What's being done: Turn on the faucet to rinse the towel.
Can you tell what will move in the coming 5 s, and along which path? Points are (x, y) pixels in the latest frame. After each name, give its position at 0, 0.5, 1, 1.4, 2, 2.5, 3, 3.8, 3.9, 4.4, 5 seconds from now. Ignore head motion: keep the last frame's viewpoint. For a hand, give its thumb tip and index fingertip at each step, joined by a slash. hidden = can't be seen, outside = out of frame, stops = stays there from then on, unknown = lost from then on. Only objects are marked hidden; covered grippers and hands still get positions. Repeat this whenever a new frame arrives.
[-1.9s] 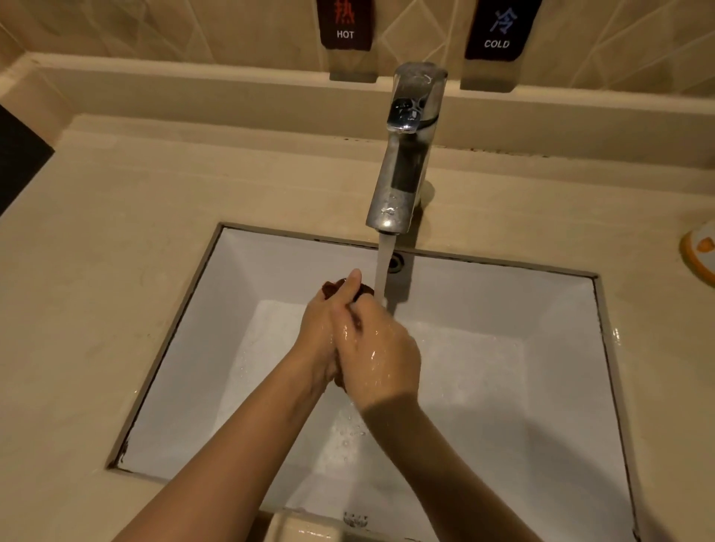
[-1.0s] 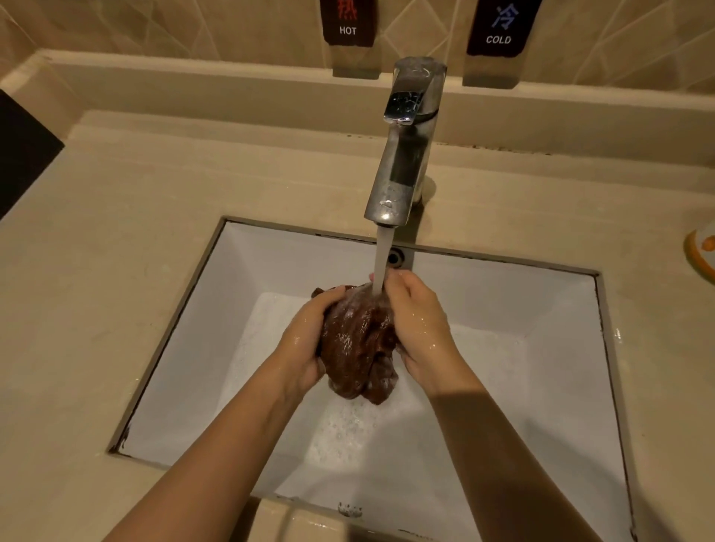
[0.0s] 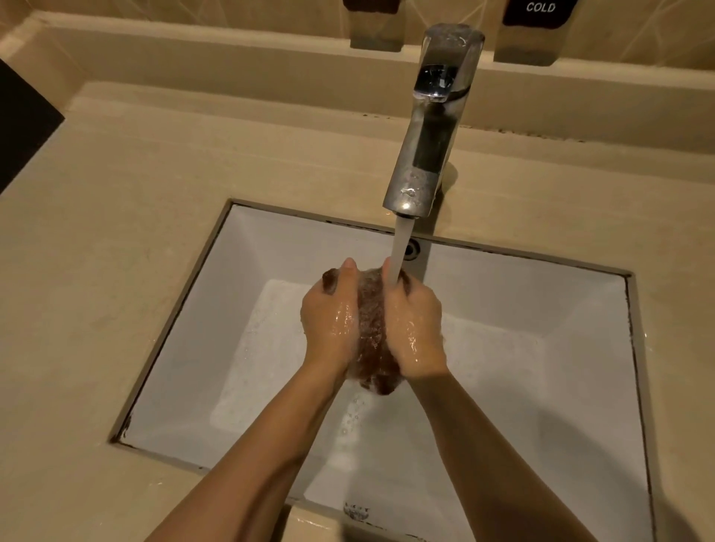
brown towel: (372, 327) (376, 320) (377, 317) (370, 343) (378, 320) (375, 306) (383, 319) (378, 320) (373, 330) (384, 321) (390, 318)
left hand: (347, 259)/(365, 288) (339, 257)/(359, 276) (328, 270)/(381, 287) (372, 266)/(388, 285) (345, 264)/(357, 252) (368, 258)/(382, 268) (353, 275)/(360, 272) (368, 277)/(386, 279) (358, 277)/(375, 278) (371, 271)/(365, 260) (362, 261)/(376, 272)
right hand: (388, 260)/(371, 286) (387, 254)/(376, 271) (392, 278)/(392, 245) (355, 285)/(369, 273) (410, 277)/(378, 283) (380, 299)/(385, 269) (401, 276)/(406, 259) (364, 297)/(378, 290) (392, 276)/(384, 288) (405, 262)/(387, 270) (417, 265)/(415, 267)

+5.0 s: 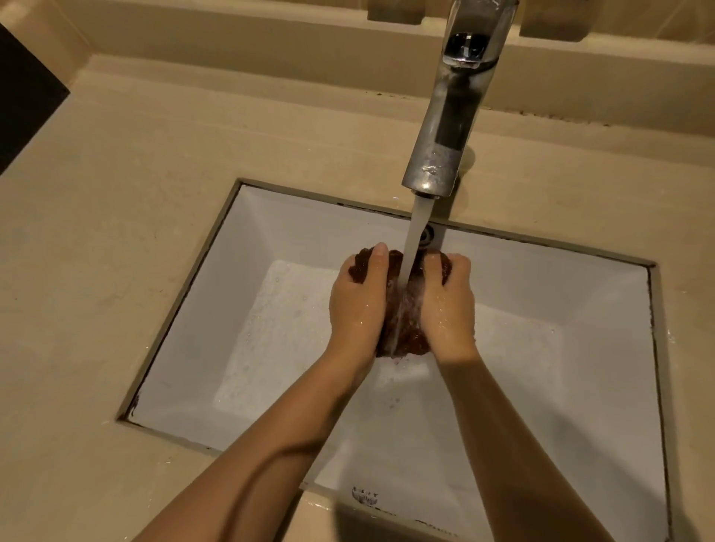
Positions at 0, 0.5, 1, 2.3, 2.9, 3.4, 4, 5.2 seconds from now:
brown towel: (403, 304) (396, 306) (403, 310) (390, 316) (395, 314) (400, 301) (394, 299) (396, 306)
left hand: (377, 244)/(390, 256) (381, 252)/(390, 258) (384, 247)/(408, 257) (372, 256)/(377, 265) (369, 255)/(377, 253) (367, 246)/(373, 225) (387, 244)/(404, 260) (383, 233)/(405, 268)
right hand: (432, 250)/(430, 253) (418, 250)/(413, 249) (429, 254)/(410, 257) (395, 269)/(397, 273) (403, 280)/(400, 271) (398, 297)/(408, 259) (396, 260)/(406, 257) (408, 263)/(400, 270)

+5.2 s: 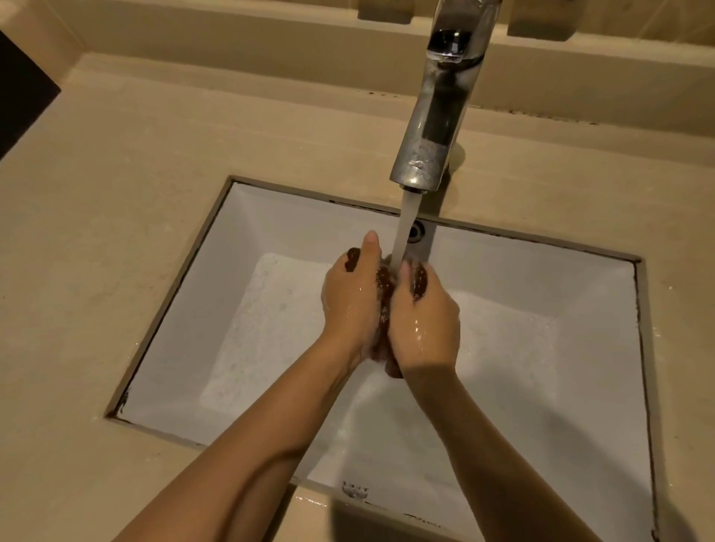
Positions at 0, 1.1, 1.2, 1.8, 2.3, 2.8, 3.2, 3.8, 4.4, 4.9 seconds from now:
brown towel: (387, 302) (401, 308) (404, 305) (401, 309) (388, 294) (393, 294) (380, 297) (383, 305) (381, 305) (374, 283)
left hand: (373, 230)/(395, 264) (376, 229)/(411, 259) (373, 233)/(406, 261) (417, 260)/(403, 274) (385, 218)/(409, 249) (364, 260)/(410, 286) (375, 251)/(401, 260) (364, 249)/(389, 264) (345, 254)/(397, 291) (369, 256)/(382, 254)
right hand: (398, 259)/(391, 267) (415, 243)/(405, 258) (422, 237)/(407, 254) (427, 245)/(415, 261) (401, 240)/(394, 248) (435, 221)/(408, 228) (403, 269)/(410, 229) (400, 247)/(386, 267) (421, 230)/(395, 242) (392, 244)/(382, 257)

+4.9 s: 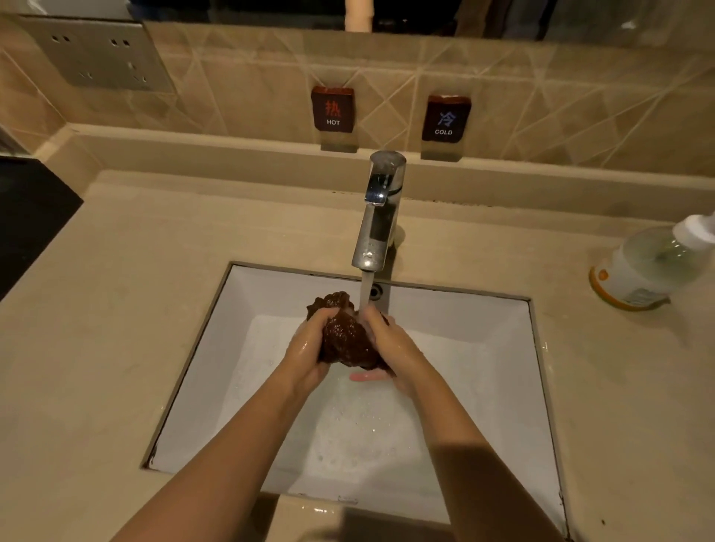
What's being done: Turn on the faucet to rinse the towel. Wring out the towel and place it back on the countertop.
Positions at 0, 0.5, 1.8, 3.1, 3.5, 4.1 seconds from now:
brown towel: (349, 334) (350, 354) (356, 346) (349, 341) (358, 343) (406, 398)
left hand: (343, 314)/(352, 312) (356, 300)/(375, 321) (351, 304)/(365, 313) (352, 314)/(357, 318) (361, 308)/(376, 316) (390, 354)/(403, 364)
right hand: (359, 305)/(352, 314) (333, 332)/(345, 326) (378, 290)/(364, 297) (375, 205)/(356, 231) (328, 353)/(367, 296) (417, 334)/(404, 364)

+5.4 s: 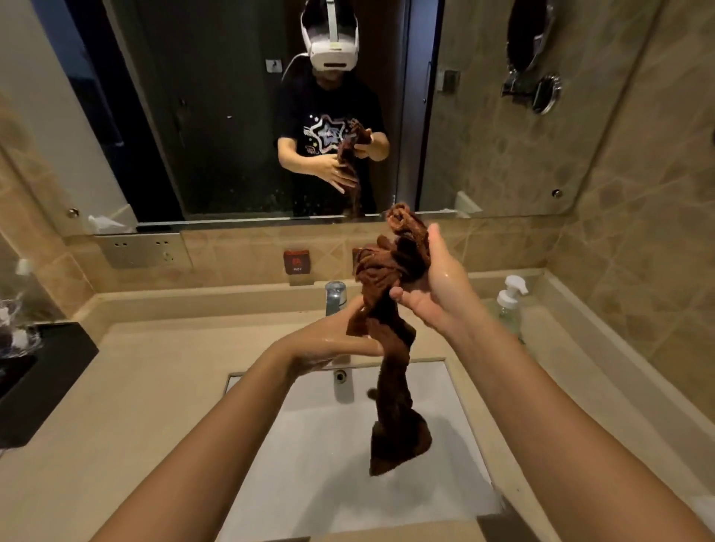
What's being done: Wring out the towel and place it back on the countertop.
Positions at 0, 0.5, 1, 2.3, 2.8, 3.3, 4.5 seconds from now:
brown towel: (390, 318) (400, 220) (421, 254) (406, 264) (402, 300) (381, 340) (386, 377)
left hand: (389, 345)/(396, 295) (415, 221)/(356, 179) (421, 183)/(434, 191) (406, 228)/(419, 226) (396, 326)/(422, 344) (342, 286)/(359, 279) (373, 378)/(373, 380)
right hand: (430, 228)/(397, 240) (493, 105)/(435, 125) (483, 211)/(450, 220) (399, 149)/(391, 157) (420, 175)/(408, 172) (444, 399)/(436, 351) (437, 384)/(424, 367)

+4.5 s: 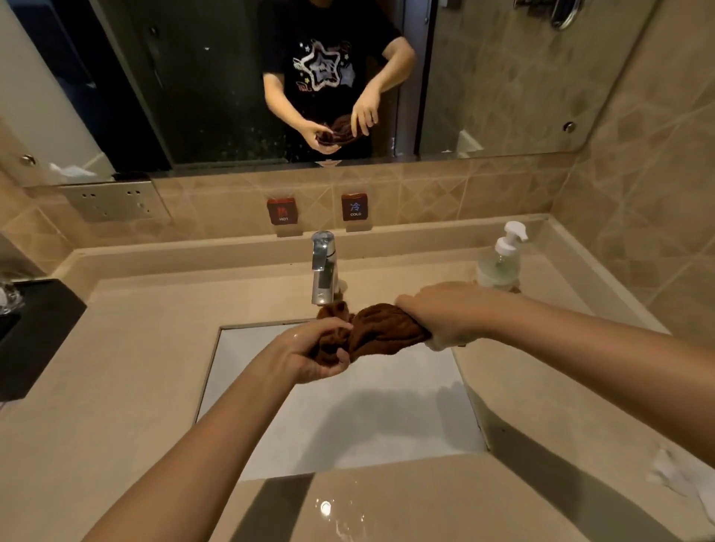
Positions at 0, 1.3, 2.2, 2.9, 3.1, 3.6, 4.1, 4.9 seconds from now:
brown towel: (372, 331) (366, 356) (386, 324) (385, 366) (383, 356) (386, 349) (378, 333) (376, 338)
left hand: (358, 333)/(359, 334) (355, 333)/(353, 332) (362, 325)/(364, 340) (375, 347)/(371, 352) (389, 348)/(374, 321) (385, 367)/(393, 365) (364, 322)/(364, 333) (362, 313)/(363, 327)
right hand: (425, 338)/(411, 321) (375, 317)/(348, 345) (380, 274)/(380, 261) (389, 340)/(385, 341) (387, 323)/(384, 328) (418, 280)/(377, 287) (412, 260)/(412, 284) (387, 289)/(381, 300)

